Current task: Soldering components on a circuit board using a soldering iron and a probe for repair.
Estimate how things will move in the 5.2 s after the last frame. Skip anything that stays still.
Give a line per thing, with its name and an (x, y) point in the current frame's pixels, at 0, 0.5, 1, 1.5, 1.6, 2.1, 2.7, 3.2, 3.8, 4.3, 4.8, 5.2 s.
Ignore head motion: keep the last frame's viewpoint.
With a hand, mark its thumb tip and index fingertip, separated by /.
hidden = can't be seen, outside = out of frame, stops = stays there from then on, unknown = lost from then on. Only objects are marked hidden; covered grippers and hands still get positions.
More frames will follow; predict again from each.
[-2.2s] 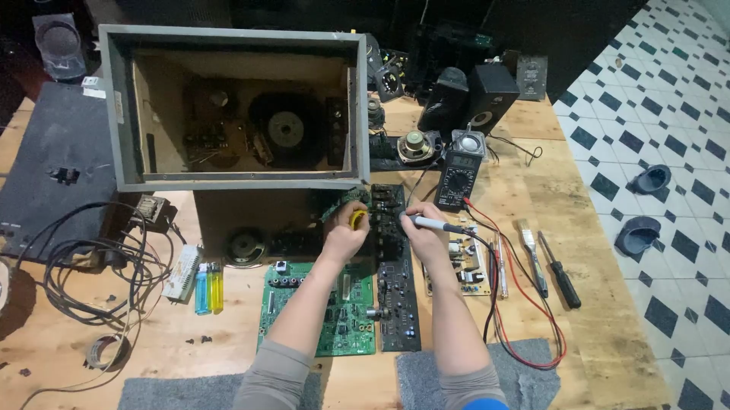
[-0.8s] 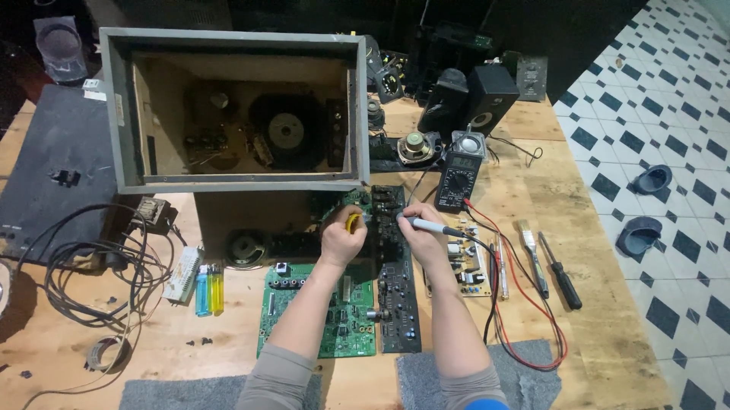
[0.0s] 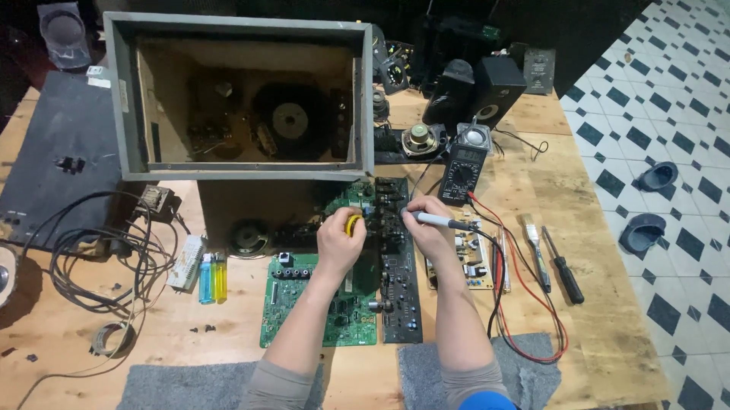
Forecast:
grey-handled soldering iron: (431, 219) (425, 221) (422, 220) (434, 218) (442, 217) (446, 212) (443, 212) (436, 214) (426, 215) (429, 215) stops
yellow solder wire spool: (354, 224) (351, 224) (352, 223) (356, 224) (366, 222) (380, 200) (375, 197) (374, 197) (373, 198) (375, 198) (378, 206) (374, 210)
left hand: (361, 221)/(361, 216) (360, 220)/(360, 215) (359, 220)/(360, 214) (364, 221)/(366, 212) (374, 223)/(372, 210) (385, 201)/(387, 188) (378, 196)/(381, 187) (378, 195)/(380, 188) (378, 197)/(380, 190) (378, 196)/(380, 190) (387, 206)/(388, 201) (380, 210)/(381, 203)
right hand: (403, 212)/(407, 209) (398, 215)/(400, 213) (397, 214)/(399, 213) (407, 213)/(410, 210) (414, 209)/(418, 207) (424, 206)/(426, 199) (424, 204)/(425, 200) (416, 209)/(418, 200) stops

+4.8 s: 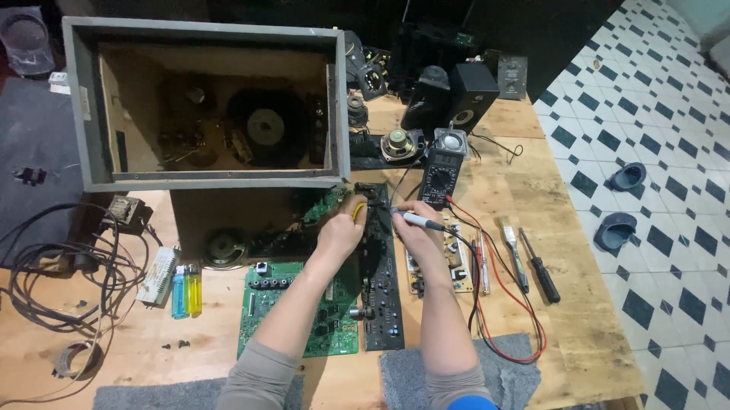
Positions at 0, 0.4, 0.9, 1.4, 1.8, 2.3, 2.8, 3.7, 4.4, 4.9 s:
yellow solder wire spool: (359, 211) (355, 215) (350, 223) (356, 225) (354, 226) (355, 227) (355, 228) (357, 229) (354, 226) (348, 226)
left hand: (368, 210)/(369, 205) (361, 215)/(362, 207) (353, 224)/(355, 215) (359, 226)/(362, 218) (359, 226)/(361, 218) (360, 226)/(362, 218) (360, 228)/(362, 219) (361, 227)/(363, 220) (360, 225)/(362, 218) (354, 226)/(355, 212)

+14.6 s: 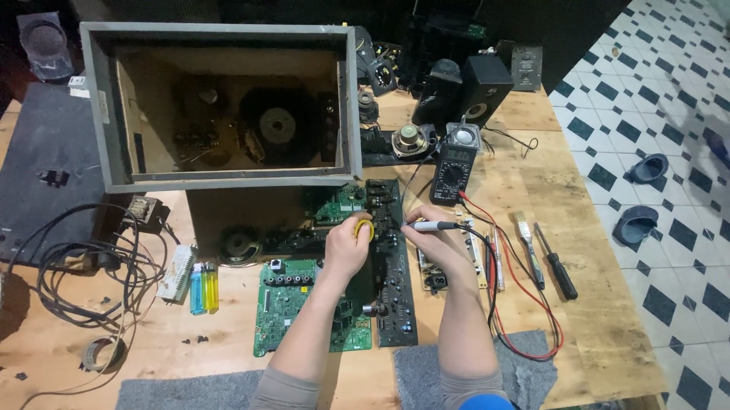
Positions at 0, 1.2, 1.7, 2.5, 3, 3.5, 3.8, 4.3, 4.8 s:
grey-handled soldering iron: (425, 227) (424, 226) (431, 226) (429, 224) (439, 217) (445, 213) (442, 214) (448, 214) (449, 215)
right hand: (398, 232)/(403, 228) (398, 230)/(403, 223) (401, 238)/(406, 230) (399, 237)/(405, 230) (404, 213)/(410, 215) (412, 213)/(416, 215) stops

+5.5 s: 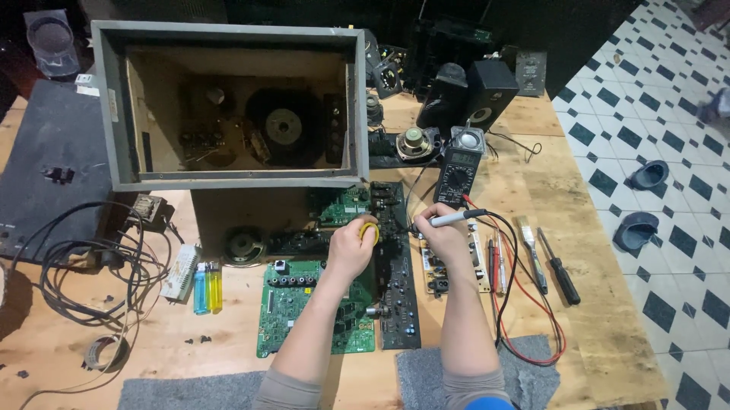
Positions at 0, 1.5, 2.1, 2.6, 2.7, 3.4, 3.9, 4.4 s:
yellow solder wire spool: (370, 232) (369, 232) (367, 231) (350, 225) stops
left hand: (370, 229)/(377, 224) (371, 230)/(377, 223) (366, 225)/(375, 219) (354, 215)/(359, 209) (355, 215)/(359, 210) (355, 217)/(359, 212) stops

